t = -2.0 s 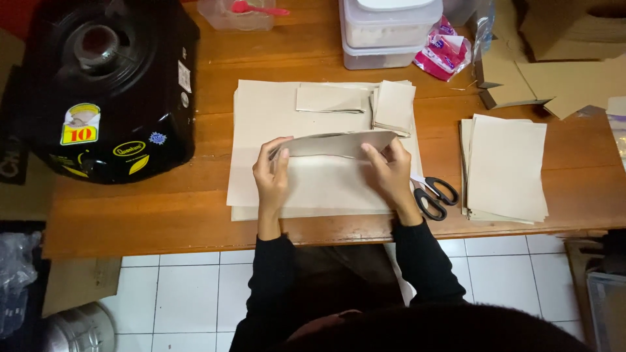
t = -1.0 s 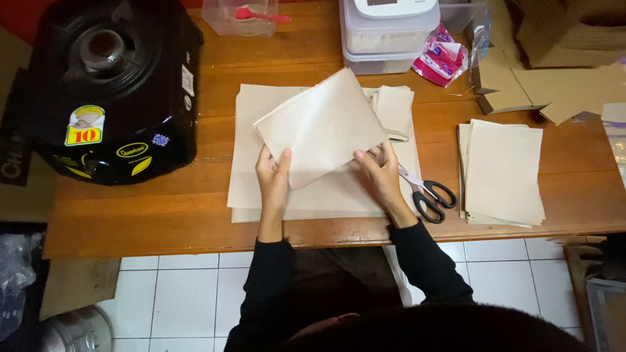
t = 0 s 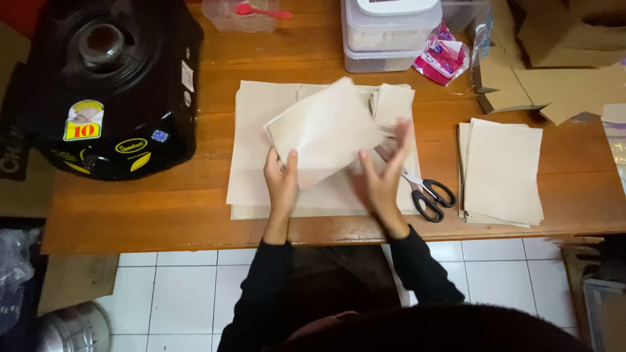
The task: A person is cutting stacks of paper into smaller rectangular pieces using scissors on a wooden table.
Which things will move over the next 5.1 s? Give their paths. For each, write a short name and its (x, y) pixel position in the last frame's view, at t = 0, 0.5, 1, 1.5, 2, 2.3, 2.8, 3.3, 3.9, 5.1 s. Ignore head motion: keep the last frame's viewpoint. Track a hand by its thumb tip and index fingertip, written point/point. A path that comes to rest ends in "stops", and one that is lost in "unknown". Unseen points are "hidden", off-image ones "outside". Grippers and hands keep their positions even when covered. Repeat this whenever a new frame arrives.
stack of beige paper sheets: (323, 132) (323, 173) (330, 179) (329, 173) (328, 169) stops
left hand: (293, 150)/(285, 137) (300, 203)/(282, 194) (302, 216)/(304, 217) (304, 184)/(301, 194) (306, 175)/(302, 179) (303, 175)/(301, 177) (306, 169)/(300, 172) (307, 168)/(297, 171) (329, 195)/(325, 170) (328, 195)/(322, 169)
right hand: (359, 150)/(409, 123) (338, 212)/(330, 210) (352, 219)/(352, 207) (355, 193)/(361, 184) (351, 179)/(358, 175) (352, 177)/(355, 173) (354, 174)/(355, 172) (349, 173)/(357, 170) (349, 174)/(357, 171) (350, 174)/(363, 162)

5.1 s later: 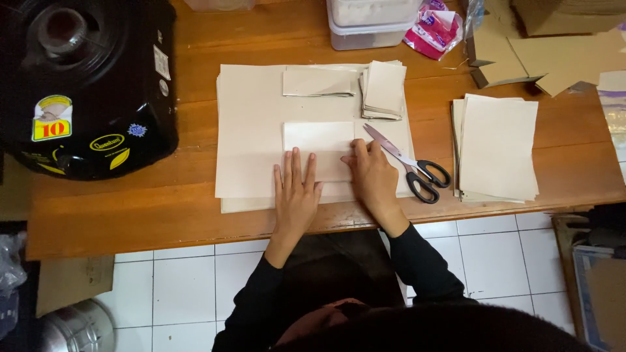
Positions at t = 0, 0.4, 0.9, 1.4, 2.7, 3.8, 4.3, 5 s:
black-handled scissors: (408, 163) (408, 163) (408, 163) (408, 163) (408, 163) (357, 203) (358, 213) (354, 203)
stack of beige paper sheets: (319, 153) (317, 151) (320, 152) (320, 154) (312, 167) (282, 133) (280, 135) (289, 141)
left hand: (322, 182)/(314, 156) (317, 183)/(312, 155) (311, 189)/(302, 156) (312, 191)/(303, 157) (324, 175)/(299, 152) (284, 131)/(288, 125) (285, 135)/(282, 126) (301, 143)/(283, 124)
right hand: (343, 160)/(356, 147) (345, 132)/(341, 157) (359, 131)/(359, 157) (339, 174)/(361, 173) (376, 151)/(375, 134) (345, 237)/(355, 217) (359, 236)/(354, 238) (360, 222)/(350, 227)

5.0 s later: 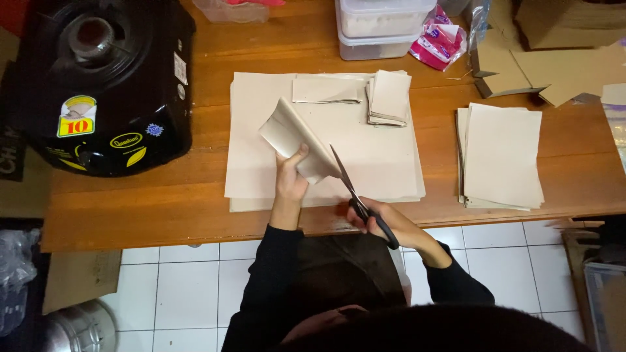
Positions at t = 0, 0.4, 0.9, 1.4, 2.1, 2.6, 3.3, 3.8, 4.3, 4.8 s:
black-handled scissors: (359, 201) (360, 201) (356, 204) (356, 208) (355, 203) (354, 195) (347, 194) (345, 192) (353, 190) (380, 206)
stack of beige paper sheets: (297, 141) (299, 142) (295, 142) (296, 142) (297, 144) (304, 145) (302, 147) (305, 147) (316, 153) (343, 186)
left hand: (310, 143)/(292, 125) (310, 144)/(295, 126) (307, 143)/(292, 124) (308, 145)/(291, 124) (311, 147)/(294, 127) (318, 150)/(297, 129) (319, 151)/(301, 132) (325, 153)/(306, 132) (330, 156)/(310, 131) (331, 173)/(328, 145)
right hand: (365, 216)/(354, 224) (370, 217)/(357, 228) (360, 227)/(360, 230) (352, 225)/(362, 234) (347, 221)/(357, 227) (347, 213)/(352, 223) (337, 210)/(347, 221) (333, 207)/(347, 222) (341, 200)/(355, 217) (373, 224)/(398, 227)

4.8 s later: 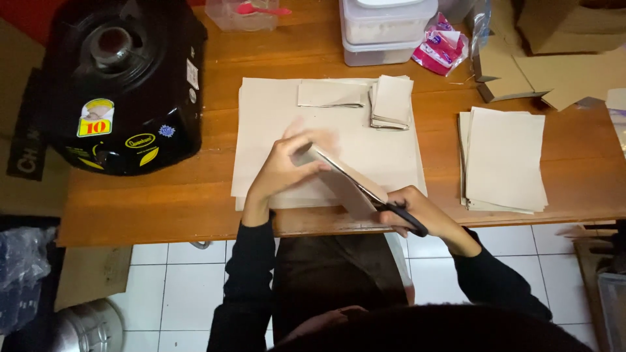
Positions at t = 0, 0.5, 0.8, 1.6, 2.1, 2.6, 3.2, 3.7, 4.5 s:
black-handled scissors: (379, 202) (383, 201) (373, 198) (359, 198) (354, 197) (361, 196) (403, 163) (382, 169) (396, 171)
stack of beige paper sheets: (344, 183) (339, 193) (333, 193) (330, 189) (328, 192) (334, 209) (310, 199) (310, 197) (323, 182)
bundle of narrow beige paper strips: hidden hidden hidden hidden hidden hidden (323, 178) (320, 171) (323, 158)
left hand: (332, 170)/(330, 143) (329, 173)/(325, 175) (322, 169)/(320, 173) (316, 175)/(316, 176) (323, 174)/(295, 186) (334, 183)/(331, 183) (294, 167)/(290, 170) (291, 160)/(289, 165) (304, 150)/(300, 152)
right hand: (373, 220)/(398, 225) (377, 221)/(396, 231) (371, 222)/(393, 231) (358, 218)/(384, 225) (352, 216)/(378, 225) (357, 221)/(380, 220) (416, 185)/(424, 159) (411, 163)/(413, 155) (342, 158)/(348, 150)

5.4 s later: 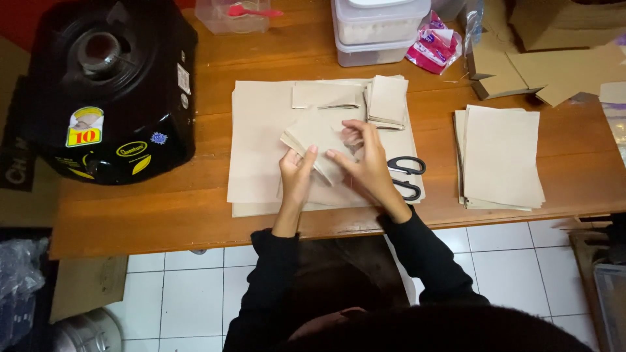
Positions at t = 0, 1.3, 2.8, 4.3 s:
stack of beige paper sheets: (326, 192) (326, 192) (326, 192) (325, 177)
bundle of narrow beige paper strips: (315, 142) (311, 144) (320, 93) (323, 93)
left hand: (316, 144)/(311, 138) (299, 144)/(284, 132) (296, 99)/(292, 88) (302, 175)/(300, 160)
right hand: (328, 154)/(346, 123) (331, 151)/(339, 138) (346, 99)/(358, 73) (350, 180)/(351, 169)

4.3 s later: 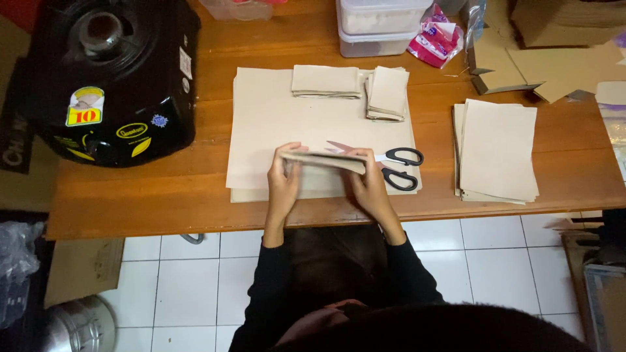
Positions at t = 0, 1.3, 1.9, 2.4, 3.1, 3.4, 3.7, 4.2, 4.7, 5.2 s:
stack of beige paper sheets: (325, 161) (325, 133) (328, 147) (326, 135) (312, 141) (311, 142) (319, 147) (326, 148) (310, 145) (298, 149)
left hand: (301, 159)/(300, 145) (302, 133)/(307, 125) (316, 148)/(318, 142) (310, 136)/(315, 145) (298, 138)/(310, 130) (319, 140)/(315, 127) (315, 143)/(309, 129) (322, 146)/(318, 129) (321, 146)/(309, 129) (308, 145)/(299, 130)
right hand: (349, 166)/(350, 155) (347, 153)/(360, 137) (353, 154)/(355, 148) (345, 155)/(364, 133) (326, 181)/(312, 162) (323, 189)/(310, 167) (344, 155)/(343, 136) (338, 124)/(334, 122) (327, 150)/(330, 141) (373, 167)/(378, 155)

